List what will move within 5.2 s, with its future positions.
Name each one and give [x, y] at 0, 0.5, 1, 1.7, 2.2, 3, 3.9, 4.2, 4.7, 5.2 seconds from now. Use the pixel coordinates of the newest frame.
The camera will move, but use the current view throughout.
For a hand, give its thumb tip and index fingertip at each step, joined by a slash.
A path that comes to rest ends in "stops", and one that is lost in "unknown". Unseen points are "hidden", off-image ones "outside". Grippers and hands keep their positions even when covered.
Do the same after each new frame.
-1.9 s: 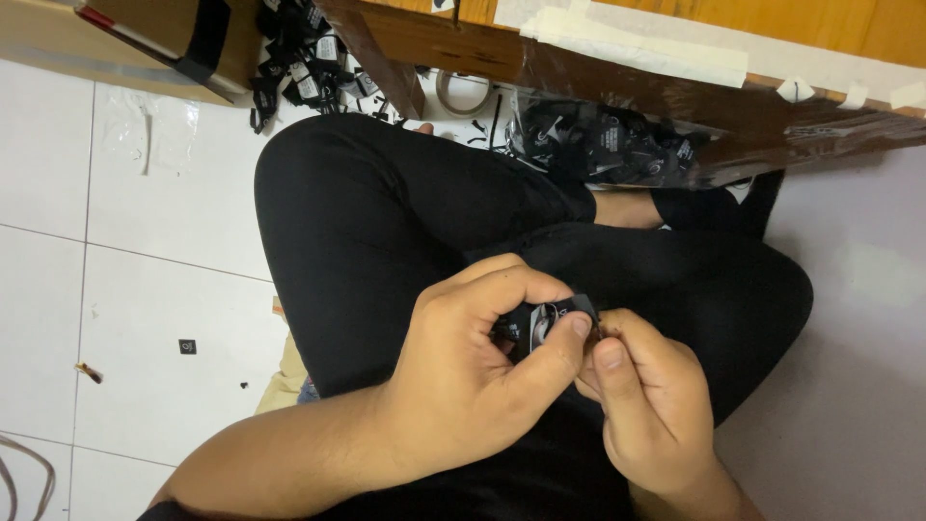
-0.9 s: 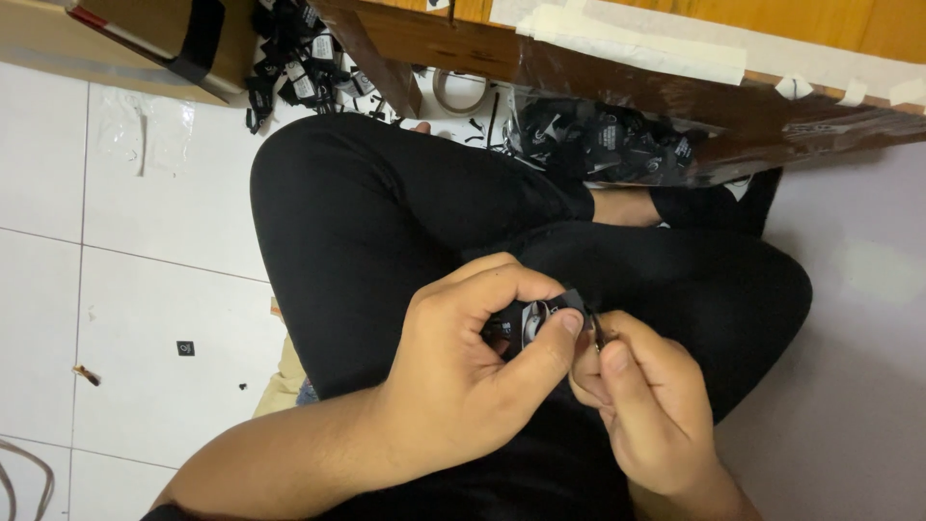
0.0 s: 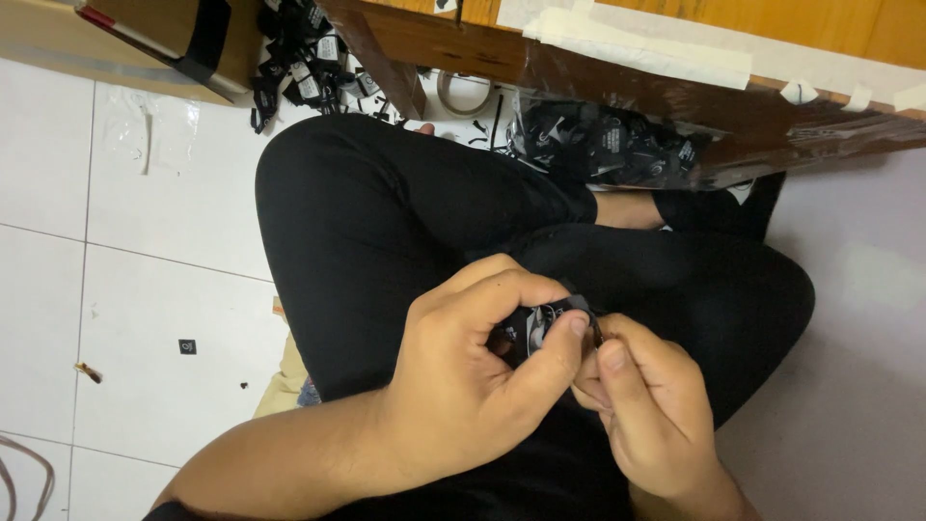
bunch of black fabric labels: [544, 324] [540, 323] [542, 328] [541, 330] [543, 336] [544, 342] [583, 330] [574, 341] [580, 328] [585, 330]
black thread snips: [599, 337] [602, 343] [600, 342] [599, 345] [604, 341] hidden [714, 372] [684, 368] [693, 365] [681, 336]
left hand: [581, 314]/[577, 316] [577, 313]/[575, 322] [581, 320]/[579, 323] [578, 319]/[580, 328] [585, 324]/[585, 336] [585, 328]/[585, 339] [587, 336]/[614, 344] [589, 346]/[613, 347] [573, 330]/[602, 343] [605, 368]/[598, 370]
right hand: [610, 348]/[603, 396] [616, 351]/[604, 404] [611, 353]/[601, 398] [612, 354]/[603, 406] [609, 351]/[600, 397] [604, 349]/[579, 388] [627, 373]/[634, 315] [607, 349]/[599, 314] [635, 338]/[629, 336] [605, 362]/[604, 303]

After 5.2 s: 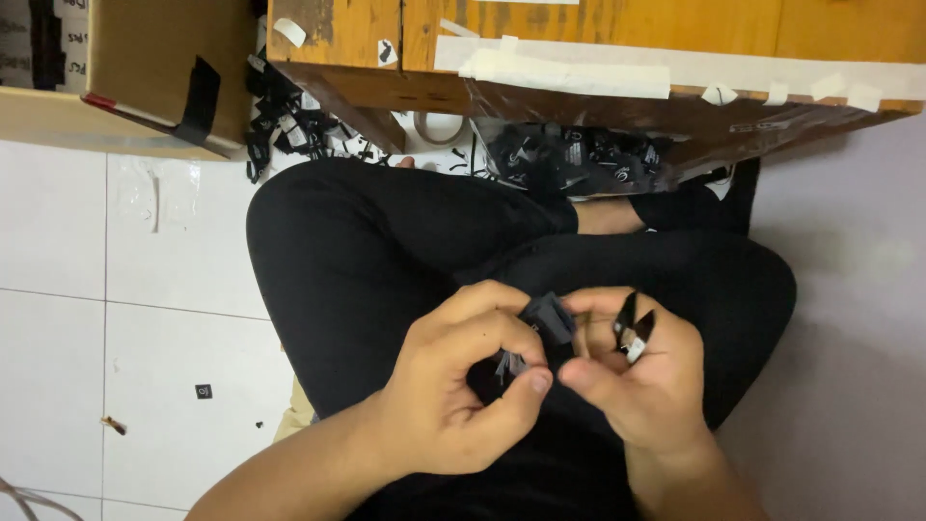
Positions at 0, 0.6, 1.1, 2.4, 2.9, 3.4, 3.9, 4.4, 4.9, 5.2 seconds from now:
bunch of black fabric labels: [537, 337] [528, 319] [540, 318] [524, 326] [528, 329] [519, 324] [516, 316] [514, 300] [524, 331] [526, 328]
black thread snips: [632, 334] [621, 329] [633, 319] [634, 327] [622, 347] [610, 327] [592, 317] [580, 312] [643, 326] [646, 325]
left hand: [548, 369]/[543, 372] [538, 335]/[534, 303] [552, 326]/[537, 309] [544, 329]/[531, 298] [542, 342]/[549, 302] [535, 324]/[532, 318] [538, 316]/[535, 314] [518, 298]/[514, 290] [548, 332]/[550, 315] [555, 332]/[552, 312]
right hand: [562, 365]/[563, 310] [558, 323]/[563, 322] [579, 318]/[577, 317] [559, 321]/[570, 312] [549, 335]/[563, 330] [543, 340]/[553, 313] [526, 324]/[544, 307] [511, 314]/[537, 293] [569, 322]/[575, 315] [576, 321]/[584, 318]

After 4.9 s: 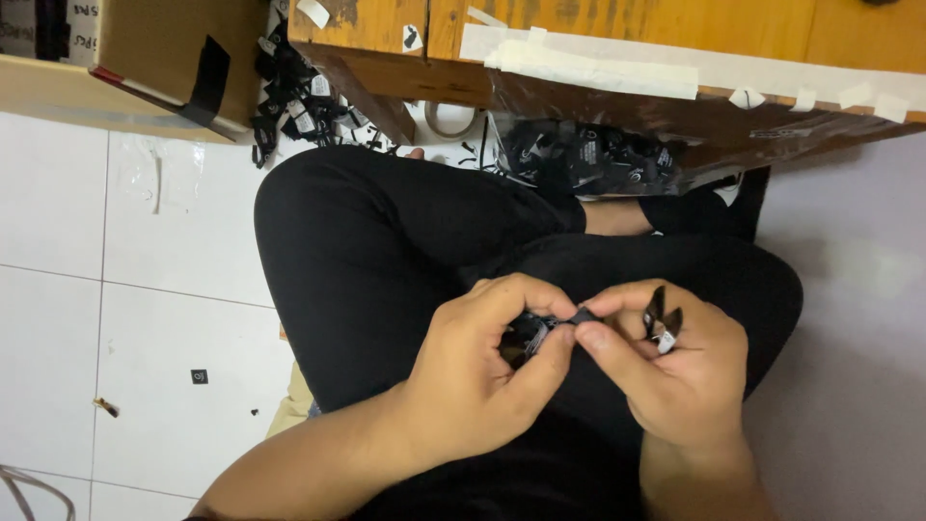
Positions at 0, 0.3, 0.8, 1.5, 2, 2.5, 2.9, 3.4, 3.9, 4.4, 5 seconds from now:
bunch of black fabric labels: [541, 327] [543, 325] [541, 327] [541, 323] [542, 329] [544, 340] [544, 331] [536, 311] [530, 307] [524, 302] [526, 313]
black thread snips: [661, 327] [665, 326] [666, 345] [677, 338] [657, 365] [653, 368] [668, 336] [642, 324] [636, 317] [607, 322] [651, 328]
left hand: [569, 329]/[572, 311] [577, 329]/[573, 309] [573, 325]/[574, 314] [570, 318]/[571, 307] [566, 325]/[576, 322] [567, 337]/[576, 332] [571, 329]/[568, 318] [556, 304]/[555, 307] [553, 301]/[560, 308] [543, 292]/[550, 299] [557, 312]/[556, 311]
right hand: [585, 320]/[592, 313] [593, 319]/[601, 317] [595, 329]/[596, 323] [597, 326]/[617, 303] [634, 357]/[623, 372] [626, 356]/[619, 371] [606, 345]/[608, 313] [565, 327]/[583, 314] [572, 310]/[580, 310] [606, 336]/[577, 326] [576, 308]/[584, 312]

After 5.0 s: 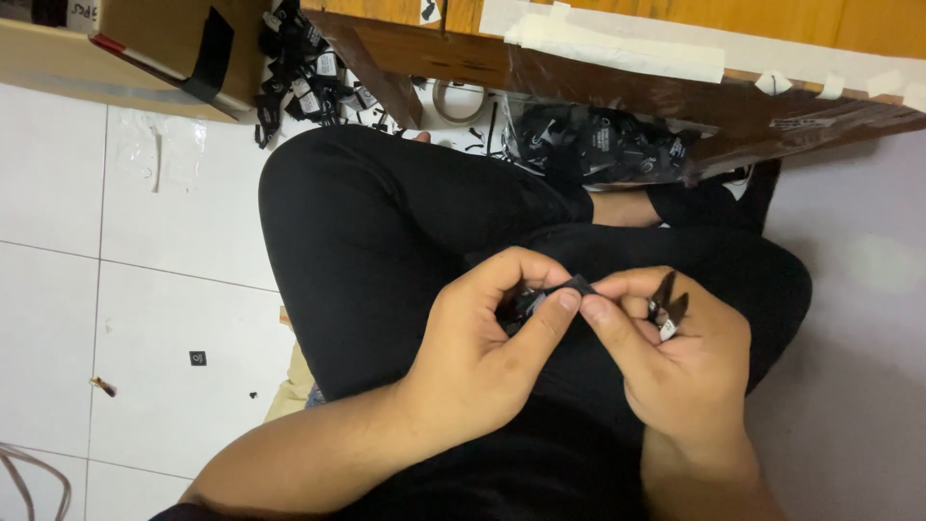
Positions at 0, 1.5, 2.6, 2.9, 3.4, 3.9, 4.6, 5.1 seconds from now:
bunch of black fabric labels: [538, 297] [536, 297] [529, 304] [526, 305] stops
black thread snips: [666, 314] [668, 316] [597, 315] [594, 314] [594, 313] [601, 309] [593, 309] [591, 309]
left hand: [572, 295]/[571, 294] [571, 296]/[574, 287] [563, 298]/[561, 300] [561, 297]/[564, 301] [564, 296]/[562, 303] [558, 296]/[556, 298] stops
right hand: [588, 293]/[597, 298] [583, 300]/[597, 299] [598, 329]/[572, 310] [596, 328]/[572, 312] [600, 322]/[575, 310] [606, 321]/[580, 311] [596, 325]/[573, 303] [593, 324]/[575, 303]

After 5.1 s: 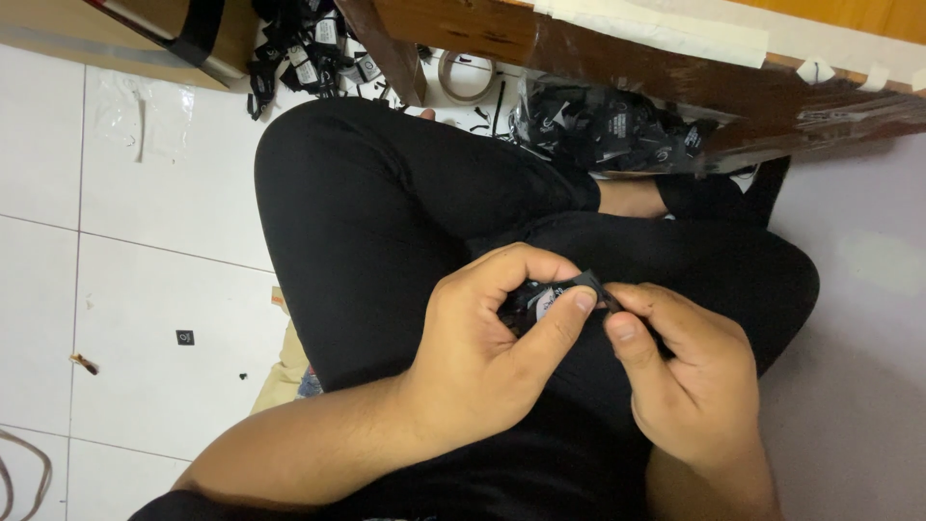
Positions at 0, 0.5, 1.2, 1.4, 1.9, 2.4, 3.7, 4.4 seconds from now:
bunch of black fabric labels: [547, 298] [545, 299] [543, 298] [545, 300] [544, 301] [541, 300] [541, 315] [536, 315]
black thread snips: [613, 304] [611, 303] [610, 305] [611, 304] [608, 303] [607, 305] [631, 335] [631, 337]
right hand: [616, 320]/[595, 297] [609, 320]/[588, 297] [613, 324]/[589, 293] [610, 318]/[584, 294] [607, 314]/[582, 294] [611, 322]/[588, 308] [597, 326]/[582, 319] [597, 329]/[582, 322]

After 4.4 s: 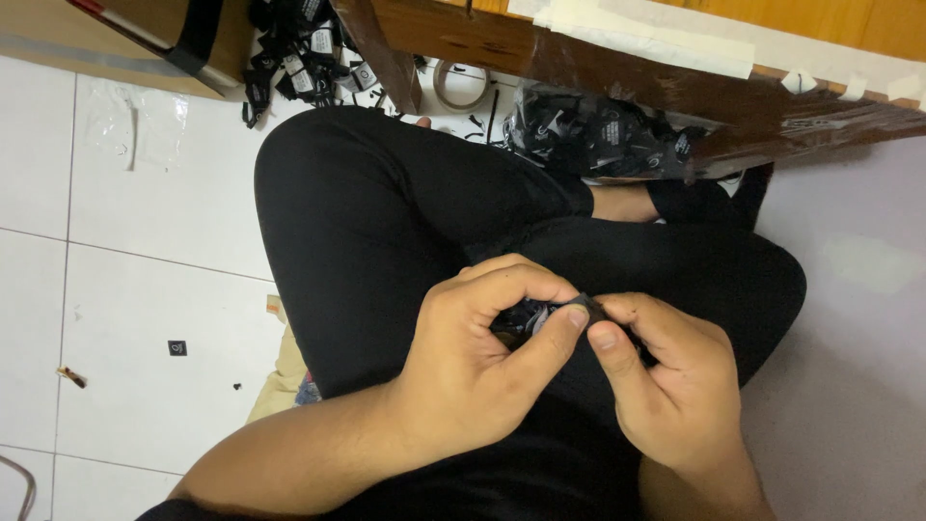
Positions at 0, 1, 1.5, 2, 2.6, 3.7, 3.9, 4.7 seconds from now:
bunch of black fabric labels: [541, 317] [543, 317] [540, 322] [546, 327] [545, 326] [562, 288] [584, 289] [606, 305]
black thread snips: [631, 337] [633, 340] [634, 347] [633, 346] [632, 344] [672, 326] [665, 342] [609, 387]
left hand: [584, 305]/[582, 309] [586, 312]/[589, 311] [585, 314]/[591, 310] [590, 321]/[597, 325] [588, 323]/[593, 323] [576, 310]/[588, 256] [578, 307]/[588, 263] [594, 311]/[591, 274]
right hand: [598, 330]/[582, 323] [599, 332]/[582, 329] [600, 337]/[585, 331] [597, 336]/[579, 334] [596, 334]/[580, 335] [605, 294]/[614, 300] [600, 307]/[613, 306] [562, 326]/[572, 326]

